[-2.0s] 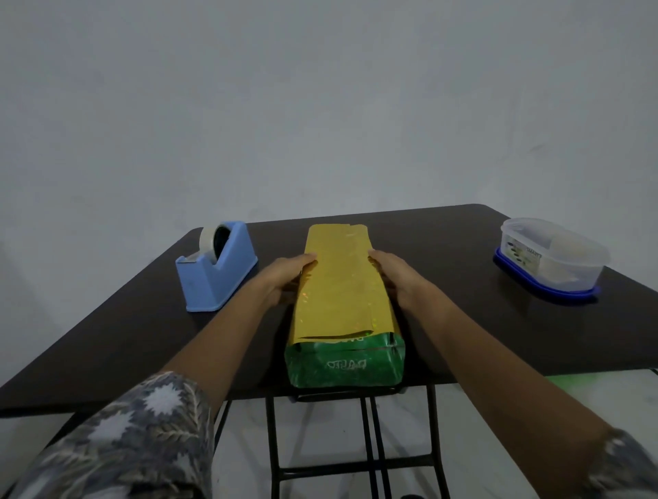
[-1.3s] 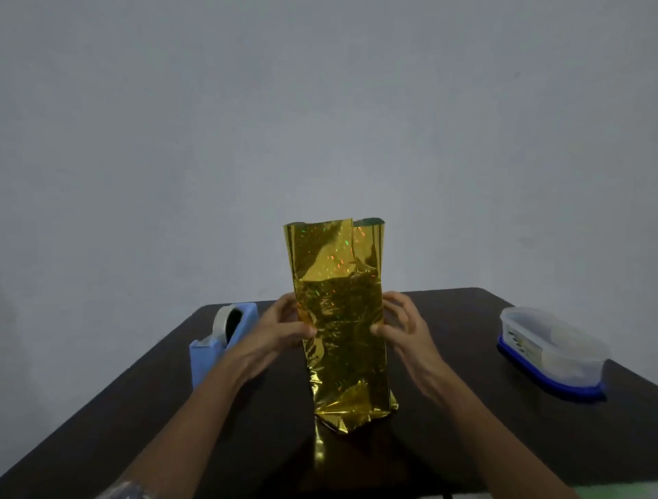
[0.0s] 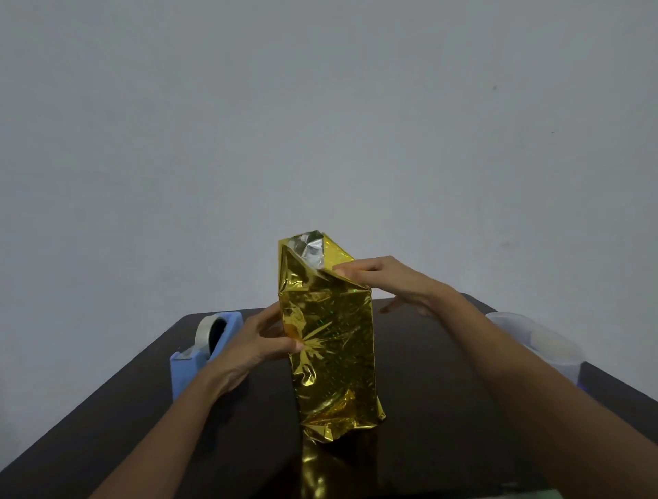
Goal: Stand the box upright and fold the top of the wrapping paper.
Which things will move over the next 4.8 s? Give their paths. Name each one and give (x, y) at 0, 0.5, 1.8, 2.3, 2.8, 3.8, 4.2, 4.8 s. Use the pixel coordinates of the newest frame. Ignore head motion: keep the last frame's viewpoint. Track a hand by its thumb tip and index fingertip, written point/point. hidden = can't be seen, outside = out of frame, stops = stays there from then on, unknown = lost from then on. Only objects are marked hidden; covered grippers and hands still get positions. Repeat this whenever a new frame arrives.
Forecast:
left hand: (304, 348)/(306, 308) (262, 251)/(289, 289) (327, 284)/(302, 276) (295, 251)/(279, 260) (189, 339)/(174, 357) (197, 346)/(201, 344) (200, 337)/(198, 341) (191, 338)/(189, 343)
right hand: (335, 271)/(328, 267) (325, 297)/(325, 266) (325, 292)/(326, 271) (321, 296)/(326, 268) (323, 292)/(330, 266) (326, 290)/(332, 266) stops

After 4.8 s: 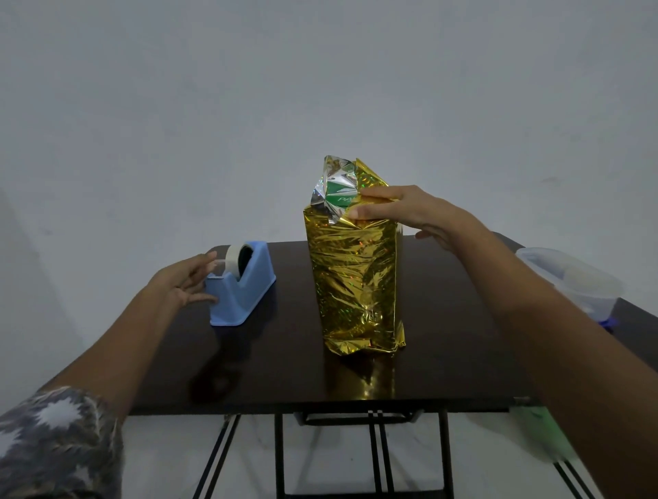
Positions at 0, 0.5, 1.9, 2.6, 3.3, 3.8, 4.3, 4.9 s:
piece of clear tape: (217, 262) (215, 271) (204, 295) (370, 171) (353, 203) (354, 209) (350, 207) (350, 204)
left hand: (220, 261)/(219, 265) (212, 274)/(207, 277) (212, 291)/(206, 304) (373, 176)/(364, 150) (363, 200)/(351, 199) (363, 206)/(337, 193) (358, 206)/(340, 202) (356, 201)/(343, 200)
right hand: (351, 207)/(357, 185) (352, 206)/(360, 185) (353, 209)/(359, 187) (342, 215)/(347, 194) (340, 216)/(347, 194) (340, 219)/(348, 194) (339, 219)/(350, 194) (344, 214)/(350, 193)

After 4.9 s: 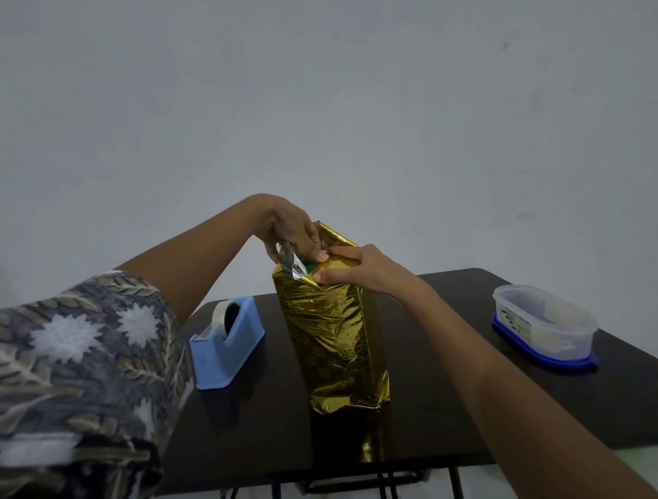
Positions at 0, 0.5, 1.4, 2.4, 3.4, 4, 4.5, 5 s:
box wrapped in gold foil paper: (331, 329) (330, 329) (330, 327) (332, 328) (331, 315) (321, 319) (320, 325) (320, 328)
left hand: (326, 258)/(315, 257) (312, 262)/(305, 260) (319, 260)/(308, 263) (326, 253)/(311, 258) (292, 200)/(282, 197) (237, 204)/(237, 212) (281, 263)/(293, 262) (293, 270)/(307, 261)
right hand: (310, 274)/(323, 249) (308, 275)/(324, 248) (312, 273)/(326, 247) (311, 273)/(324, 249) (334, 294)/(374, 225) (325, 297)/(355, 225) (319, 304)/(350, 223) (317, 307)/(351, 222)

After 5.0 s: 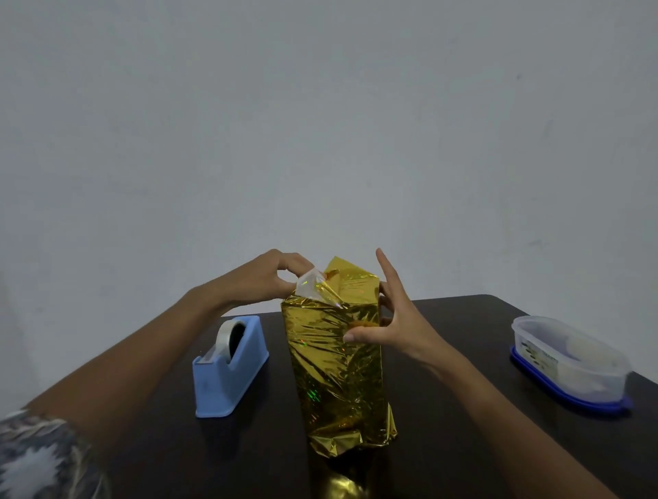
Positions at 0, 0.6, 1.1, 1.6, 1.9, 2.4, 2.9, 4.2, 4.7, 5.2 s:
left hand: (310, 294)/(324, 284) (333, 300)/(341, 275) (332, 280)/(329, 289) (308, 299)/(330, 268) (311, 289)/(320, 275) (318, 261)/(321, 245) (321, 261)/(329, 244) (312, 287)/(330, 282) (329, 302)/(340, 279) (333, 306)/(341, 276)
right hand: (337, 336)/(375, 246) (336, 338)/(378, 245) (346, 276)/(348, 252) (340, 277)/(352, 243) (339, 278)/(352, 244) (344, 279)/(353, 245) (342, 281)/(354, 245) (339, 280)/(356, 241) (345, 280)/(359, 239) (356, 258)/(344, 244)

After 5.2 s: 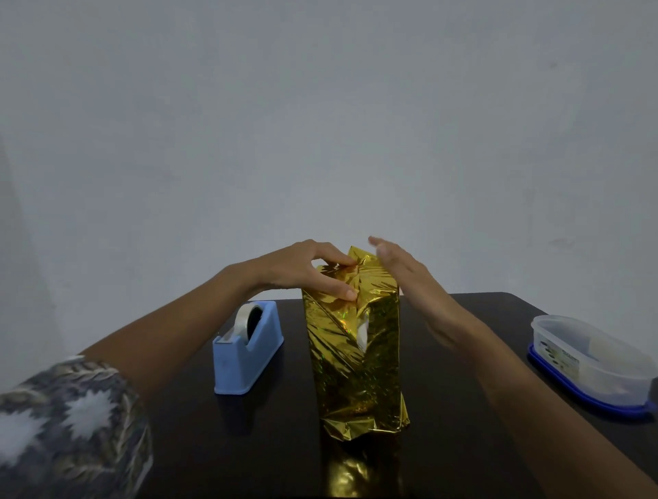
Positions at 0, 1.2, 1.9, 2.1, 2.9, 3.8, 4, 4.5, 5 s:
left hand: (353, 292)/(361, 264) (348, 281)/(359, 261) (351, 282)/(356, 256) (351, 279)/(358, 254) (353, 290)/(366, 261) (334, 297)/(339, 265) (329, 294)/(334, 268) (276, 265)/(279, 260) (240, 323)/(223, 334)
right hand: (379, 245)/(366, 232) (376, 237)/(373, 231) (360, 218)/(357, 231) (389, 214)/(389, 214) (346, 278)/(341, 265) (344, 293)/(345, 265) (337, 297)/(340, 268) (343, 300)/(345, 263) (350, 294)/(351, 260)

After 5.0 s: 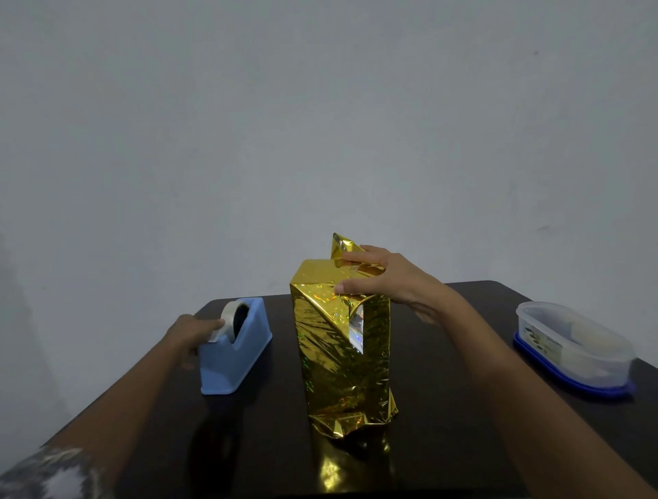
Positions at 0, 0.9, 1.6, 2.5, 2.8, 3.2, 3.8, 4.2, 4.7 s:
piece of clear tape: hidden (210, 317) (212, 328) (209, 356) (183, 338) (317, 251) (341, 255) (347, 258) (347, 263)
left hand: (225, 322)/(208, 334) (207, 315)/(205, 317) (205, 334)/(197, 341) (217, 354)/(212, 364) (189, 338)/(193, 341) (327, 250)/(323, 253) (343, 256)/(338, 260) (347, 264)/(341, 261) (345, 269)/(350, 258)
right hand: (334, 289)/(336, 254) (330, 288)/(332, 259) (329, 286)/(333, 259) (331, 285)/(332, 260) (332, 289)/(335, 258) (334, 288)/(336, 256) (327, 292)/(330, 259) (323, 289)/(327, 253) (332, 287)/(350, 230)

